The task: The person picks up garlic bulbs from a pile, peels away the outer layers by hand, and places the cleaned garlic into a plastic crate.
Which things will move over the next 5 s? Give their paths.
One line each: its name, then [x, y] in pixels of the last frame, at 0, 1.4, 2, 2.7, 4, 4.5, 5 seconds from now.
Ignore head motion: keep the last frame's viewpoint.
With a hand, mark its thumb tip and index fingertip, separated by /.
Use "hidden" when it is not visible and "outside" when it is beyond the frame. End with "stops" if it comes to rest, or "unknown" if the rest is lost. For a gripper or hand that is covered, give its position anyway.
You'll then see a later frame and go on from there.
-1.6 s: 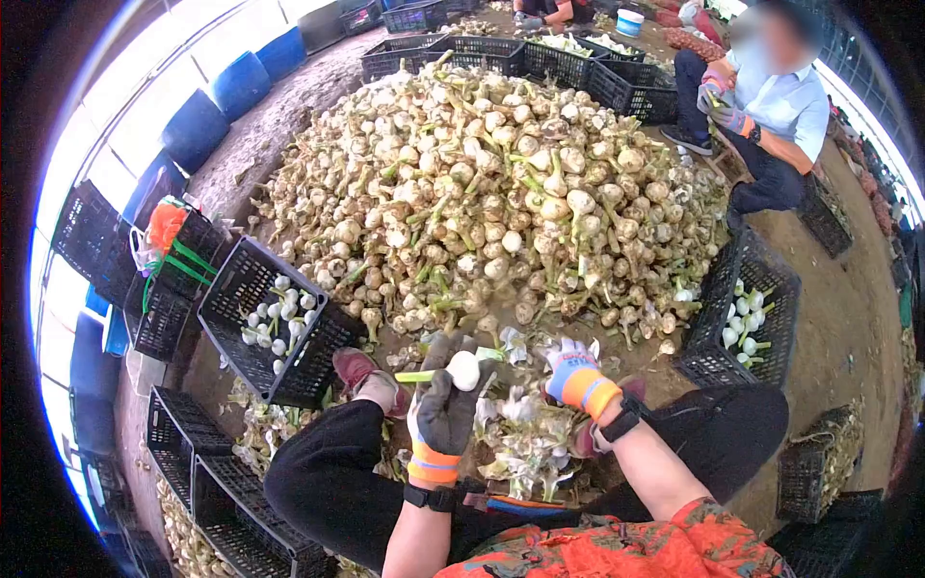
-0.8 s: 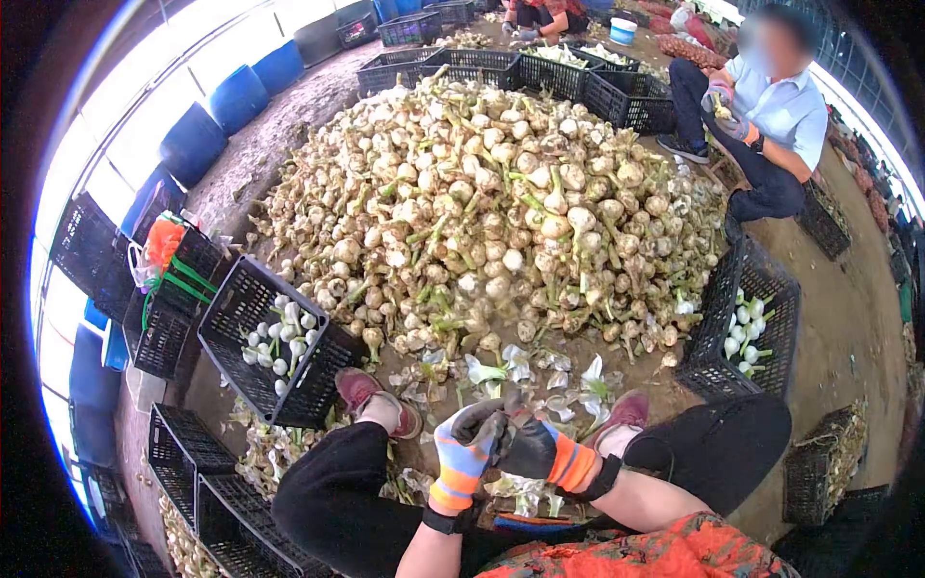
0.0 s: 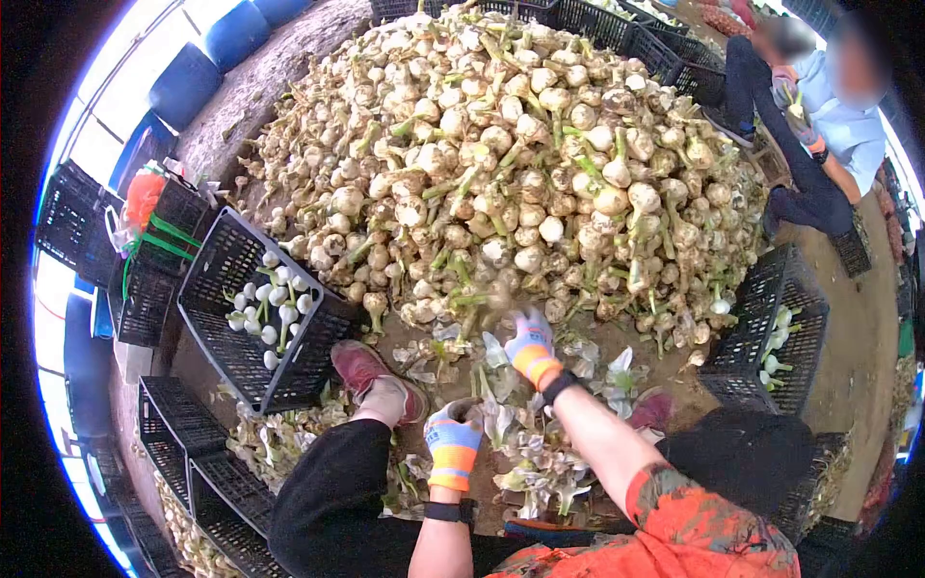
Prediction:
garlic bulb with stalk: [503, 293] [521, 439] [522, 441] [527, 447] hidden hidden hidden
garlic bulb with stalk: hidden hidden hidden hidden [540, 337] [505, 412] [505, 427]
left hand: [473, 406]/[467, 408] [520, 471]/[505, 428] [533, 453]/[515, 413] [536, 473]/[498, 411] [465, 379]/[470, 366] [515, 423]/[488, 394] [521, 439]/[483, 413]
right hand: [493, 336]/[513, 314] [557, 431]/[548, 406] [597, 390]/[587, 376] [557, 444]/[562, 418] [547, 337]/[546, 319] [512, 403]/[510, 389] [527, 432]/[515, 407]

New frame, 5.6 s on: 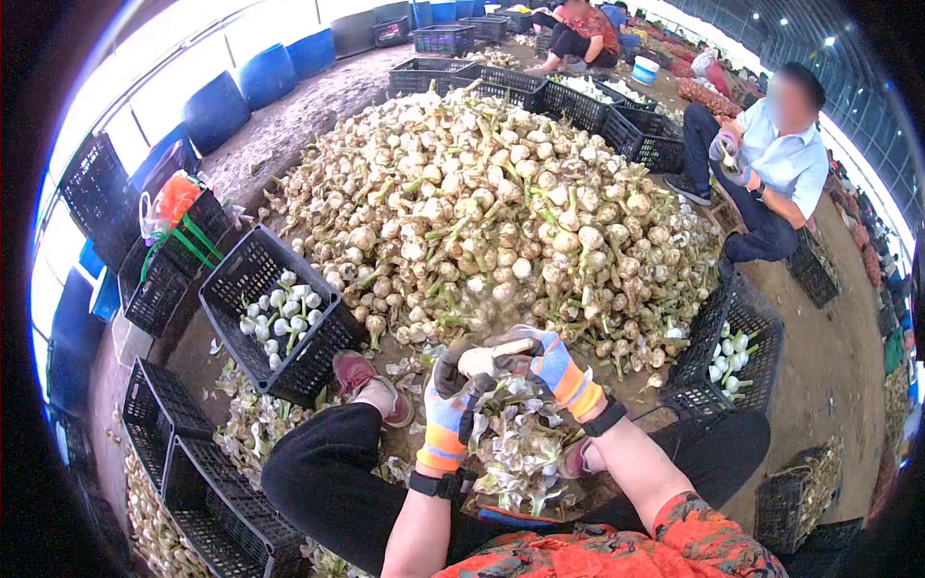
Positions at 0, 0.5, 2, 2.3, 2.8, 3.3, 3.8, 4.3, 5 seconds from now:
garlic bulb with stalk: [478, 361] [479, 359] [467, 376] [456, 367] [467, 365] [444, 362] hidden hidden hidden
left hand: [491, 379]/[472, 349] [475, 368]/[466, 346] [471, 380]/[457, 346] [467, 378]/[442, 346] [477, 377]/[453, 348] [421, 361]/[428, 346] [368, 343]/[376, 329] [462, 357]/[435, 327] [460, 370]/[449, 338]
right hand: [507, 363]/[499, 345] [502, 355]/[496, 349] [497, 380]/[496, 354] [507, 342]/[510, 329] [496, 372]/[489, 342] [512, 344]/[518, 325] [468, 322]/[470, 310] [472, 326]/[465, 325] [501, 358]/[497, 332]

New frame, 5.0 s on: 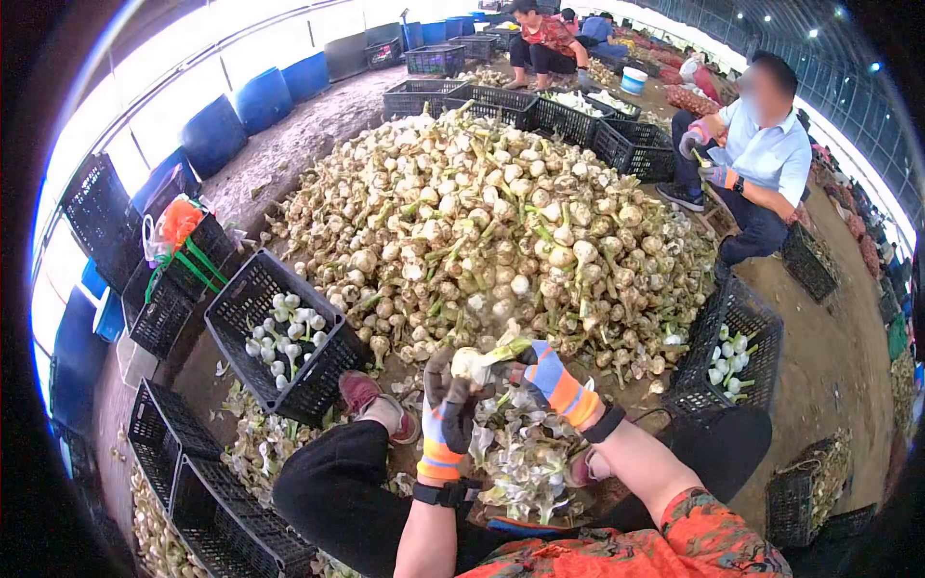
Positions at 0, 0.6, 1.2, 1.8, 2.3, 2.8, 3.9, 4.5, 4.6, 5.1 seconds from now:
garlic bulb with stalk: [471, 366] [467, 378] [476, 398] [461, 377] [484, 372] [754, 321] hidden hidden hidden hidden
left hand: [462, 382]/[451, 352] [468, 381]/[463, 365] [503, 411]/[476, 363] [459, 385]/[451, 369] [481, 368]/[476, 350] [476, 353]/[487, 342] [539, 377]/[514, 345] [532, 378]/[503, 343] [529, 374]/[504, 342] [523, 369]/[513, 345]
right hand: [501, 370]/[496, 346] [502, 372]/[492, 358] [500, 390]/[489, 373] [498, 390]/[500, 368] [548, 365]/[537, 362] [607, 290]/[600, 281] [538, 354]/[534, 337] [542, 354]/[537, 343] [558, 369]/[552, 339] [561, 362]/[555, 345]

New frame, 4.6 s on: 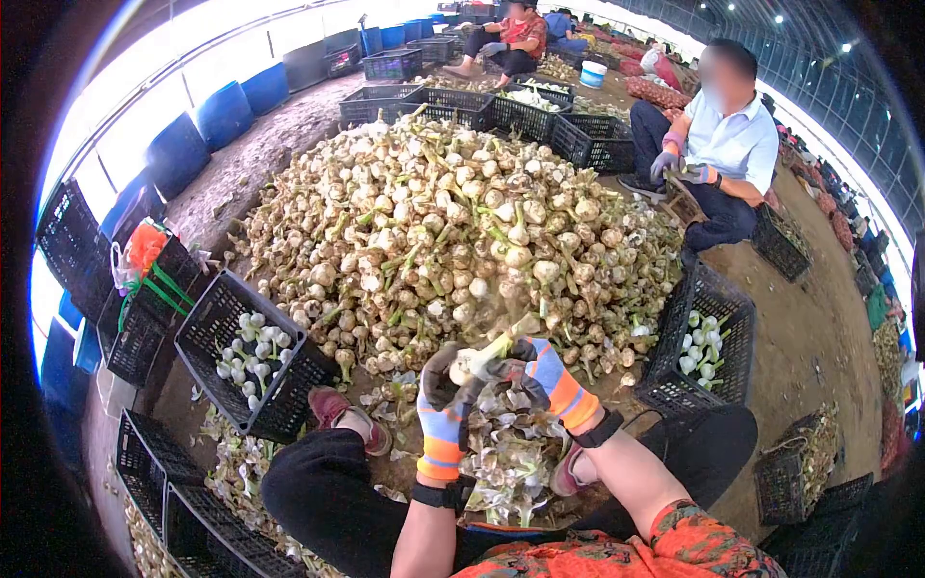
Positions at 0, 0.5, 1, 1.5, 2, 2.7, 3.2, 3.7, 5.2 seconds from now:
garlic bulb with stalk: [468, 366] [471, 372] [478, 388] [478, 395] [458, 382] [650, 309] hidden hidden hidden
large garlic bulb with stalk: [545, 272] [545, 272] [545, 272] [545, 272] [545, 272] [545, 272] [546, 286] hidden [482, 376]
left hand: [480, 382]/[453, 352] [474, 377]/[464, 353] [494, 405]/[473, 357] [507, 405]/[472, 352] [450, 373]/[447, 361] [439, 365]/[435, 344] [490, 369]/[458, 336] [435, 374]/[413, 362] [480, 388]/[467, 361]
right hand: [514, 373]/[507, 343] [515, 367]/[508, 350] [546, 342]/[553, 339] [500, 387]/[493, 371] [497, 370]/[503, 347] [611, 306]/[596, 295] [569, 290]/[569, 284] [523, 426]/[524, 418] [512, 384]/[508, 365]

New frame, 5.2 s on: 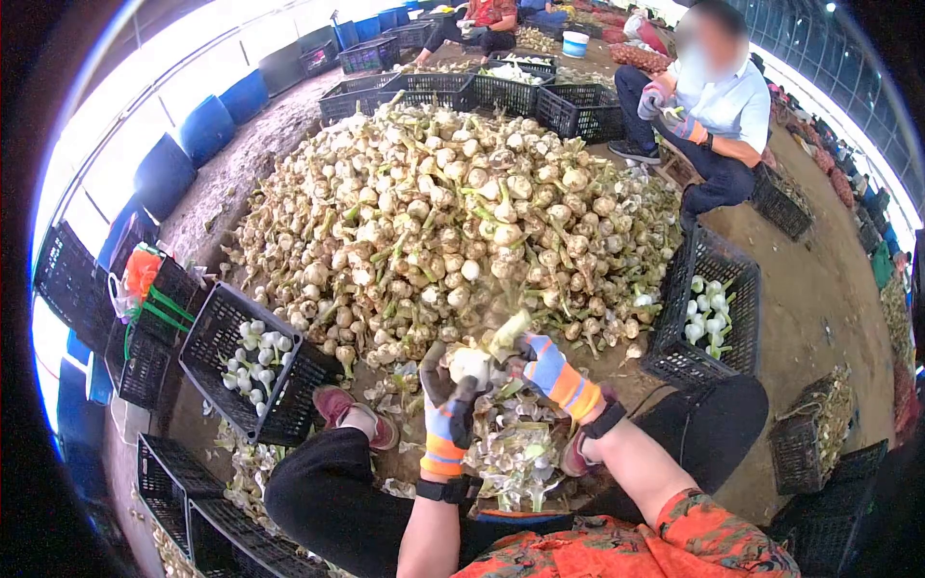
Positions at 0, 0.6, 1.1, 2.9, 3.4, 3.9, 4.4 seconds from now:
large garlic bulb with stalk: [471, 364] [460, 376] [475, 389] [712, 284] hidden hidden hidden
left hand: [469, 377]/[455, 351] [463, 379]/[452, 359] [489, 391]/[458, 349] [473, 352]/[459, 341] [474, 370]/[455, 361] [470, 363]/[451, 339] [475, 378]/[444, 354]
right hand: [506, 369]/[501, 349] [509, 368]/[499, 349] [495, 384]/[490, 368] [549, 330]/[552, 325] [531, 328]/[530, 328] [492, 349]/[482, 343] [478, 357]/[472, 344]

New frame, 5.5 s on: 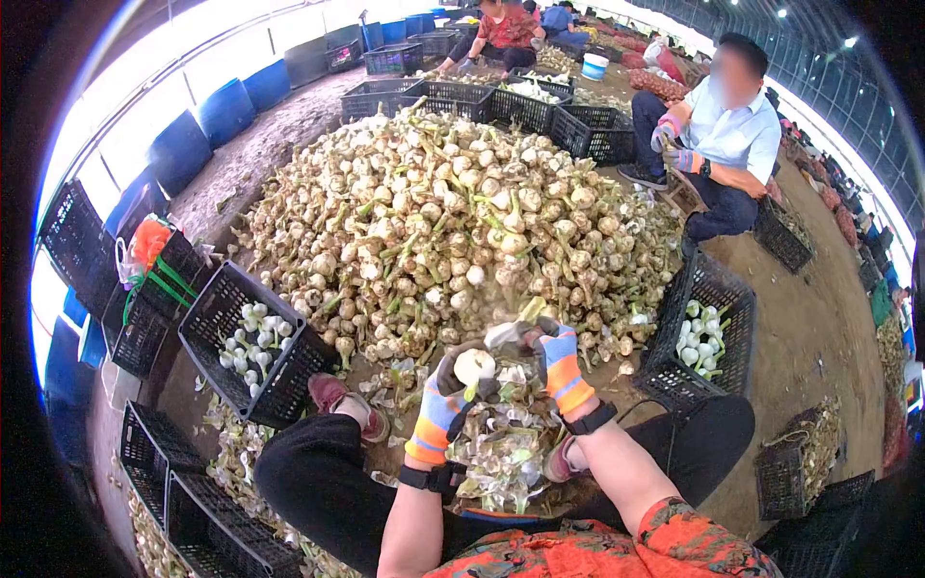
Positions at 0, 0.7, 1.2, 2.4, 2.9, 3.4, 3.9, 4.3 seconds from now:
garlic bulb with stalk: [474, 368] [464, 360] [446, 358] hidden hidden hidden hidden hidden
garlic bulb with stalk: hidden hidden hidden [459, 355] [459, 363] [465, 367] [468, 382] [463, 374]
left hand: [486, 378]/[474, 346] [467, 373]/[446, 344] [426, 360]/[426, 340] [469, 369]/[447, 340] [452, 367]/[444, 345] [467, 382]/[460, 347] [491, 396]/[467, 345] [475, 389]/[453, 351]
right hand: [526, 334]/[521, 325] [493, 377]/[493, 347] [510, 371]/[518, 359] [474, 348]/[469, 341] [481, 367]/[478, 348] [505, 361]/[496, 352] [494, 382]/[480, 359] [489, 376]/[489, 351]

